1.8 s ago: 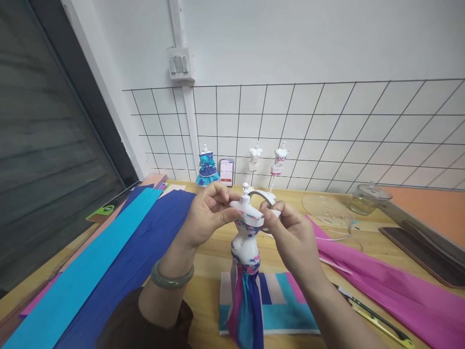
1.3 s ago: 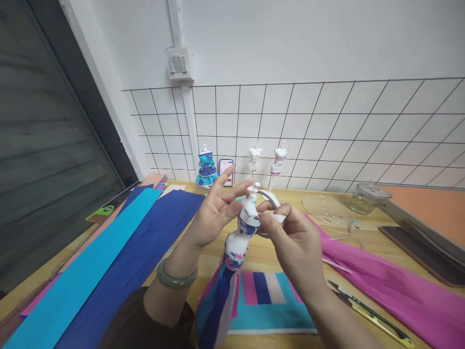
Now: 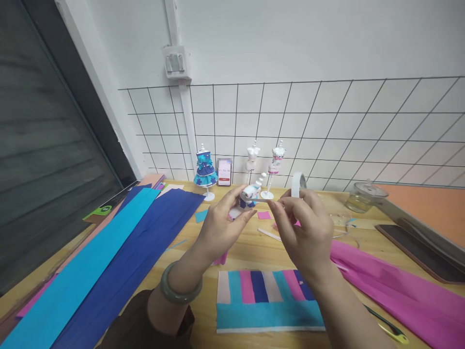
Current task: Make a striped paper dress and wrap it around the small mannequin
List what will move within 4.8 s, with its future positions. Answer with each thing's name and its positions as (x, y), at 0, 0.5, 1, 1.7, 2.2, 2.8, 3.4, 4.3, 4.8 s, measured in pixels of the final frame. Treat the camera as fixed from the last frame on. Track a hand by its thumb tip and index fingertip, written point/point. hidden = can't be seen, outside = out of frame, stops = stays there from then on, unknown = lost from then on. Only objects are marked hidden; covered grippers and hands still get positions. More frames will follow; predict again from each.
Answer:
small white mannequin with striped paper skirt: (240, 207) (246, 210) (247, 211) (245, 208) (243, 208) (245, 209) (242, 224) (232, 201) (231, 202)
roll of white double-sided tape: (298, 190) (286, 190) (281, 192) (283, 192) (274, 197) (277, 195) (275, 196) hidden hidden
left hand: (256, 210)/(251, 185) (263, 218)/(257, 189) (262, 219)/(258, 193) (259, 216)/(255, 192) (259, 217)/(255, 192) (258, 217)/(256, 193) (258, 222)/(252, 193) (251, 204)/(246, 188) (247, 205)/(247, 188)
right hand: (273, 204)/(277, 213) (271, 201)/(275, 209) (271, 201)/(270, 207) (273, 201)/(269, 207) (269, 200)/(264, 209) (270, 202)/(265, 211) (268, 203)/(264, 211) (257, 211)/(246, 211) (257, 212)/(259, 199)

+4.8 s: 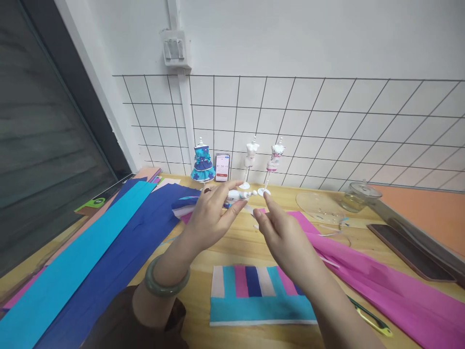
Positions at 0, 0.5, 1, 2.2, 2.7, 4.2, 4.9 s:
small white mannequin with striped paper skirt: (229, 198) (226, 199) (226, 203) (223, 227) (228, 222) (236, 225) (240, 223)
roll of white double-sided tape: hidden hidden hidden (264, 214) hidden (268, 201) (272, 201)
left hand: (245, 202)/(245, 184) (241, 199)/(241, 185) (246, 204)/(241, 187) (237, 195)/(238, 177) (238, 199)/(228, 196) (249, 206)/(249, 184) (253, 212)/(255, 188)
right hand: (255, 209)/(257, 195) (252, 212)/(250, 198) (250, 213)/(248, 199) (244, 223)/(238, 219) (250, 214)/(245, 212) (260, 209)/(265, 186) (263, 206)/(270, 182)

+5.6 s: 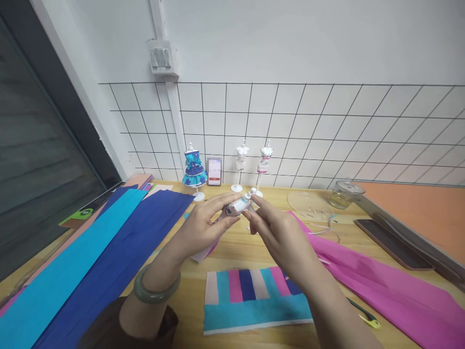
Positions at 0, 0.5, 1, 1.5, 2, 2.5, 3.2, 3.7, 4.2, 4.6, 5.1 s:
small white mannequin with striped paper skirt: (227, 213) (231, 213) (232, 220) (227, 219) (230, 216) (232, 209) (233, 207) (234, 205) (235, 208) (249, 208) (238, 207)
left hand: (238, 218)/(247, 197) (236, 221)/(239, 205) (235, 221)/(234, 204) (233, 209)/(226, 194) (235, 208)/(222, 192) (234, 211)/(224, 182) (234, 213)/(226, 189) (236, 215)/(225, 199) (243, 216)/(223, 195) (243, 219)/(236, 196) (231, 232)/(230, 237)
right hand: (248, 213)/(246, 195) (244, 215)/(241, 206) (241, 217)/(240, 205) (242, 217)/(246, 210) (237, 222)/(233, 223) (233, 221)/(244, 204) (226, 227)/(239, 218) (234, 221)/(247, 212) (241, 221)/(241, 201) (254, 215)/(248, 203) (240, 223)/(229, 212)

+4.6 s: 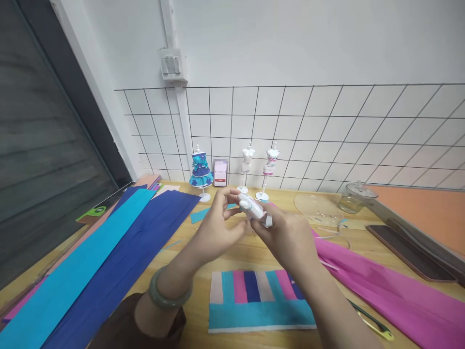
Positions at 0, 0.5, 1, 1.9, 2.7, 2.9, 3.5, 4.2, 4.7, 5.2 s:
small white mannequin with striped paper skirt: (254, 209) (243, 207) (240, 210) (249, 202) (252, 220) (252, 224) (248, 214) (228, 230) (231, 233) (231, 231)
roll of white double-sided tape: hidden hidden hidden hidden (262, 235) (260, 237) (253, 241) (252, 246) (258, 238) (264, 237)
left hand: (247, 219)/(241, 197) (235, 232)/(235, 237) (225, 229)/(233, 242) (216, 195)/(218, 204) (218, 198)/(220, 206) (237, 224)/(241, 235) (249, 216)/(241, 203) (233, 203)/(233, 192) (245, 215)/(240, 198) (248, 216)/(240, 200)
right hand: (258, 216)/(253, 204) (244, 224)/(234, 213) (245, 224)/(234, 214) (256, 217)/(243, 206) (251, 212)/(262, 225) (249, 215)/(260, 226) (243, 218)/(249, 225) (241, 223)/(243, 224) (250, 218)/(249, 229) (257, 214)/(259, 230)

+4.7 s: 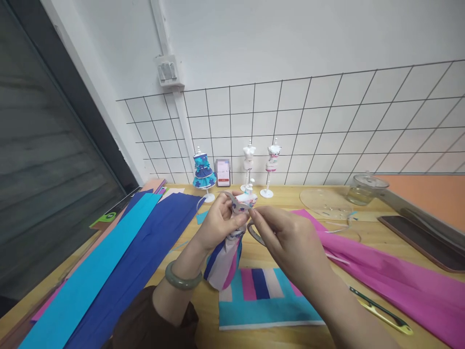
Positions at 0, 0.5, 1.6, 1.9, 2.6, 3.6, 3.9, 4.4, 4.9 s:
small white mannequin with striped paper skirt: (235, 231) (235, 228) (243, 235) (242, 234) (252, 210) (230, 206) (230, 205) (228, 197) (237, 212)
roll of white double-sided tape: (262, 235) (267, 233) (279, 242) (279, 240) (286, 246) (258, 241) (252, 237) (249, 233) (240, 223)
left hand: (247, 212)/(242, 196) (250, 213)/(242, 198) (255, 218)/(253, 203) (248, 210)/(251, 194) (267, 242)/(284, 244) (242, 207)/(241, 195) (240, 206)/(241, 193) (232, 198)/(235, 179) (234, 196)/(233, 182)
right hand: (252, 215)/(252, 226) (259, 210)/(262, 226) (256, 209)/(259, 209) (258, 207)/(260, 213) (261, 207)/(264, 212) (250, 210)/(254, 197) (249, 212)/(249, 225) (243, 217)/(247, 232) (237, 225)/(243, 232)

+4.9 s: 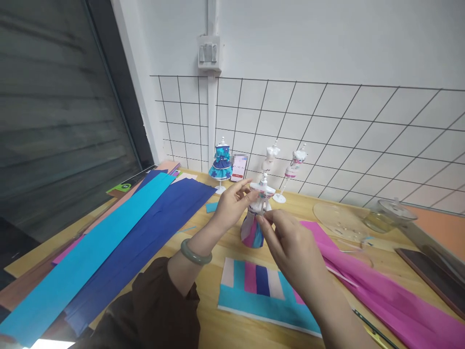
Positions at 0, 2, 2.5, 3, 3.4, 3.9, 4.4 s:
small white mannequin with striped paper skirt: (256, 209) (260, 208) (262, 210) (265, 215) (263, 219) (266, 219) (264, 212)
roll of white double-sided tape: (262, 220) (254, 218) (253, 227) (253, 241) (250, 245) (252, 247) (246, 239)
yellow and black thread snips: (376, 332) (354, 315) (321, 227) (289, 205) (285, 214) (290, 216) (324, 197)
left hand: (258, 192)/(256, 179) (257, 196)/(260, 201) (262, 202)/(263, 211) (269, 217)/(278, 223) (272, 219)/(286, 228) (271, 219)/(273, 232) (265, 209)/(275, 213)
right hand: (260, 221)/(262, 230) (361, 341)/(349, 334) (330, 242)/(321, 227) (302, 194)/(309, 208) (298, 205)/(306, 221) (297, 205)/(305, 219) (307, 198)/(304, 186)

